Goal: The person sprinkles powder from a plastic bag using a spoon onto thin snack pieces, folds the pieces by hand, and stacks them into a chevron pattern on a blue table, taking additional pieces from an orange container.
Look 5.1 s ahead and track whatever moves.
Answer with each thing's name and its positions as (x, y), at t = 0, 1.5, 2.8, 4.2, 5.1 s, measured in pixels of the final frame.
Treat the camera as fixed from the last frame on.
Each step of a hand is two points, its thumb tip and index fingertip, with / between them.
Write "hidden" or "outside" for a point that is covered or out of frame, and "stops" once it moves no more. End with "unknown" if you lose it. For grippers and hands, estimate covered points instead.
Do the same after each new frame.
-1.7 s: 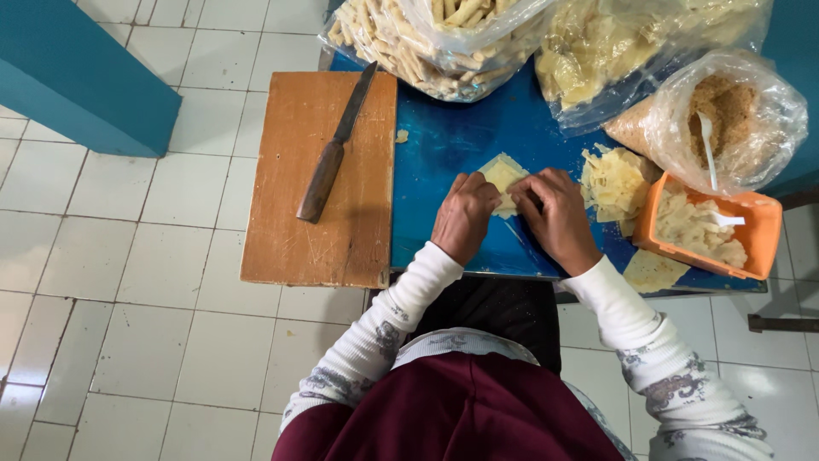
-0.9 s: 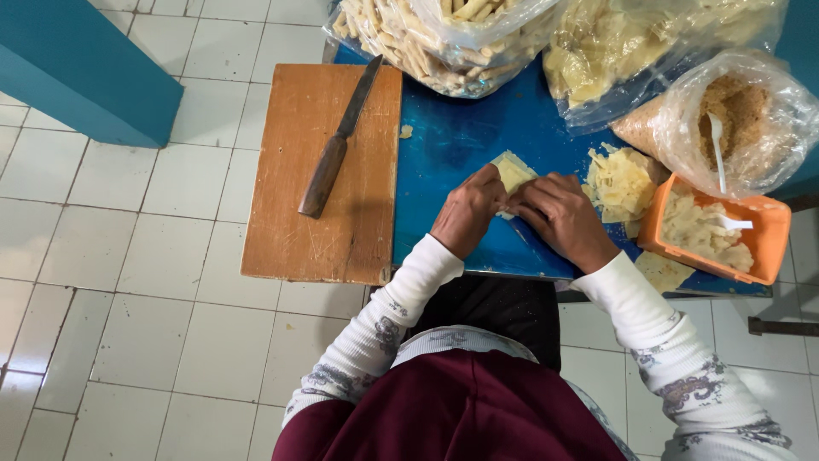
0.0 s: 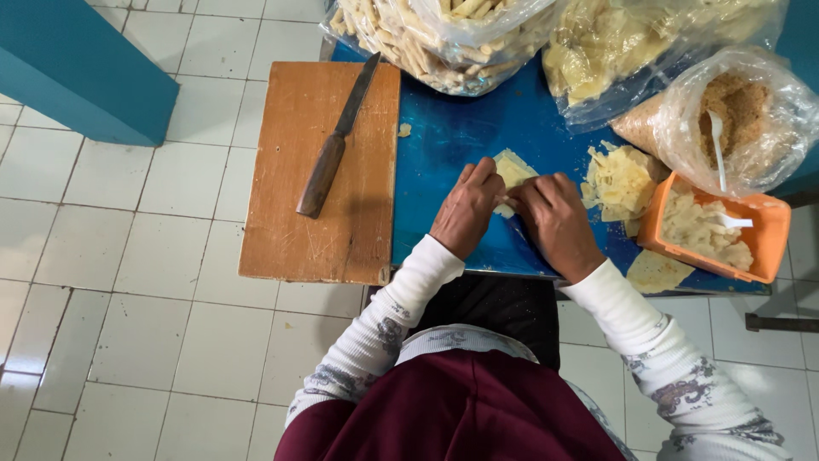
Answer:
white plastic spoon: (718, 147) (718, 147) (727, 137) (531, 191) (570, 177)
thin yellow pastry wrapper: (508, 192) (534, 176) hidden hidden hidden
left hand: (497, 195)/(495, 193) (506, 232)/(503, 202) (613, 283)/(622, 257) (482, 199)/(472, 193) (480, 195)/(478, 186)
right hand: (508, 201)/(512, 192) (542, 175)/(527, 143) (741, 166)/(743, 163) (563, 197)/(559, 191) (604, 192)/(603, 189)

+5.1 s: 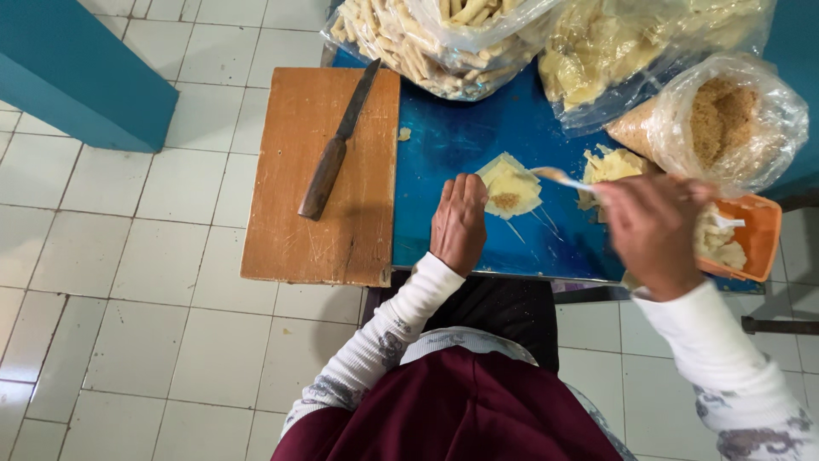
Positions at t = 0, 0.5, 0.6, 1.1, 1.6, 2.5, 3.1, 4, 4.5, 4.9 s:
white plastic spoon: (567, 181) (702, 137) (706, 148) stops
left hand: (479, 198)/(477, 189) (483, 202)/(479, 192) (482, 202)/(479, 189) (484, 200)/(484, 184) (507, 220)/(498, 186) (490, 196)/(497, 191) (493, 189)/(493, 191) (485, 204)/(491, 184) (476, 209)/(498, 193) (478, 219)/(496, 194)
right hand: (601, 194)/(599, 191) (644, 169)/(634, 163) (558, 197)/(561, 189) (533, 199)/(539, 197) (525, 208)/(524, 201) (512, 202)/(514, 192) (510, 201)/(512, 187) (506, 193)/(512, 185) stops

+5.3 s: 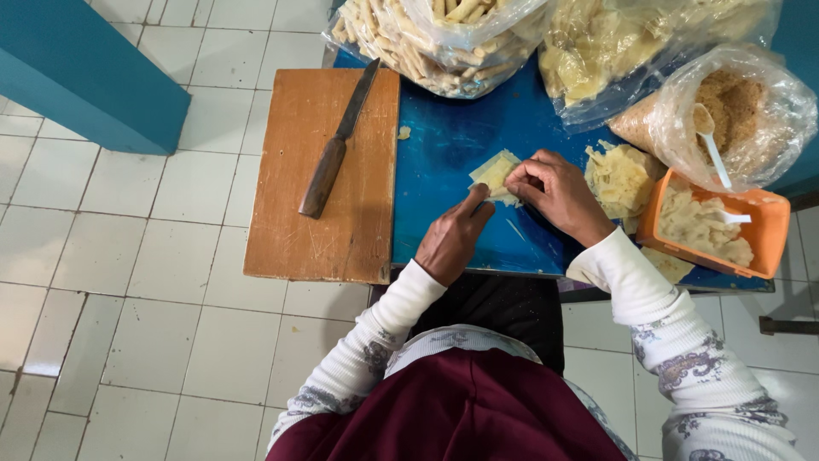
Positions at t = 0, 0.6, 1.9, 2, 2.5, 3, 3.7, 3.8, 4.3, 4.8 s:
white plastic spoon: (710, 143) (710, 143) (710, 143) (710, 143) (708, 141) (706, 140) (725, 154) (717, 156) (732, 151) (557, 165)
thin yellow pastry wrapper: (500, 188) (509, 189) (516, 153) (534, 144) hidden hidden hidden hidden hidden hidden
left hand: (476, 220)/(491, 202) (491, 190)/(494, 185) (498, 217)/(505, 191) (501, 216)/(508, 190) (516, 228)/(517, 197) (534, 278)/(530, 216) (523, 209)/(531, 205) (509, 198)/(511, 190) (475, 195)/(459, 181) (475, 182)/(474, 184)
right hand: (508, 190)/(512, 184) (513, 193)/(516, 180) (520, 157)/(517, 124) (537, 145)/(531, 114) (719, 20)/(694, 4) (717, 171)/(728, 174) (761, 189)/(754, 186) (756, 188)/(747, 185) (767, 172)/(759, 162) (597, 183)/(588, 180)

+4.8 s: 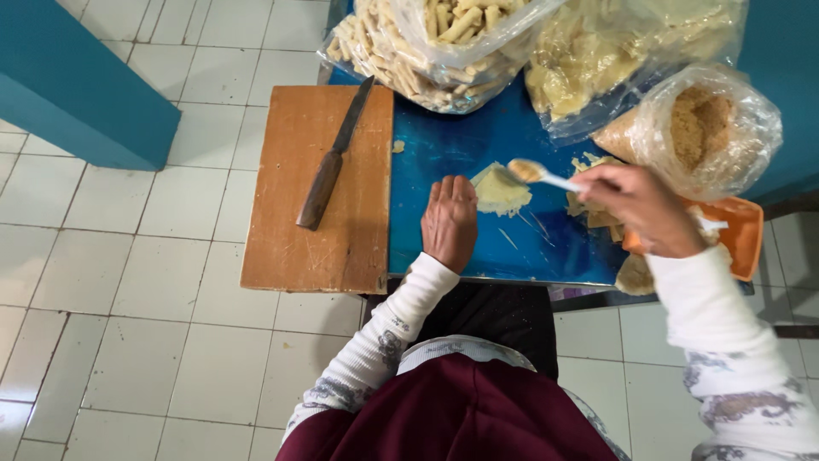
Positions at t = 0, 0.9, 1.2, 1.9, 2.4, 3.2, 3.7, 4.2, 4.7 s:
white plastic spoon: (545, 177) (514, 195) (695, 139) (690, 153) stops
left hand: (467, 194)/(466, 195) (475, 193)/(475, 187) (486, 196)/(484, 182) (498, 215)/(493, 186) (502, 219)/(495, 190) (489, 181)/(487, 184) (486, 183)/(484, 186) (496, 185)/(485, 187) (482, 194)/(484, 183)
right hand: (584, 193)/(575, 191) (556, 197)/(554, 192) (737, 179)/(729, 180) (532, 197)/(540, 192) (519, 206)/(512, 195) (509, 186)/(506, 180) (501, 201)/(503, 189) (498, 188)/(502, 181) (501, 190)/(501, 183)

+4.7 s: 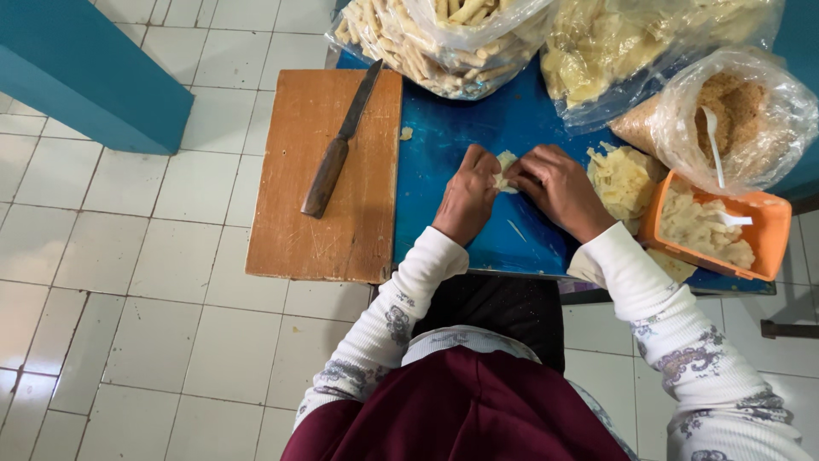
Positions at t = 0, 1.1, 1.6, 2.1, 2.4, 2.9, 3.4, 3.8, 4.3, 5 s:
thin yellow pastry wrapper: (503, 181) (505, 177) (506, 178) (509, 173) (510, 173) (509, 158) (509, 161) (528, 148) (525, 146) (511, 192)
left hand: (492, 184)/(495, 172) (497, 189)/(498, 176) (494, 176)/(497, 172) (493, 187)/(515, 161) (478, 209)/(497, 187) (485, 212)/(502, 189) (486, 211)/(503, 188) (487, 211)/(504, 188) (488, 205)/(503, 179) (500, 184)/(501, 185)
right hand: (511, 180)/(512, 173) (510, 175)/(514, 171) (516, 179)/(515, 174) (515, 175)/(517, 169) (527, 187)/(511, 173) (533, 156)/(501, 126) (516, 159)/(513, 155) (529, 146)/(523, 130) (527, 148)/(521, 136) (520, 209)/(515, 189)

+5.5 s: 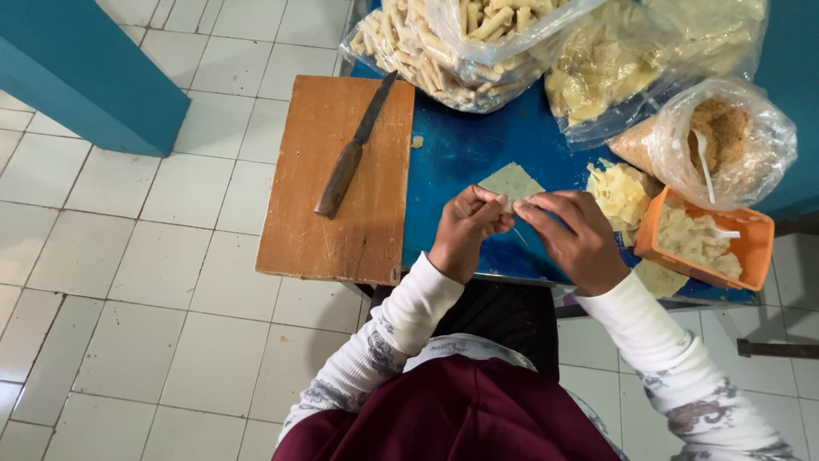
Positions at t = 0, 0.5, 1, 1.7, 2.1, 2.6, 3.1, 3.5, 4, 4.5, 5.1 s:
white plastic spoon: (704, 163) (700, 159) (696, 157) (696, 175) (715, 174) (572, 209) (511, 229) (509, 236) (728, 157) (721, 160) (721, 160)
thin yellow pastry wrapper: (512, 182) (512, 182) (521, 185) (513, 216) (501, 225) (496, 227) stops
left hand: (500, 195)/(498, 202) (494, 192)/(481, 178) (500, 182)/(494, 181) (489, 210)/(485, 198) (470, 222)/(471, 204) (464, 230)/(463, 197) (471, 225)/(466, 194) (475, 226)/(472, 197) (487, 239)/(480, 205) (488, 247)/(484, 216) (494, 252)/(489, 219)
right hand: (528, 216)/(519, 203) outside (696, 186)/(711, 190) (714, 196)/(713, 197) (738, 200)/(732, 191) (614, 235)/(598, 222) (547, 240)/(540, 233) (554, 254)/(541, 244) (756, 206)/(744, 199) (524, 242)/(529, 228) (511, 247)/(504, 227)

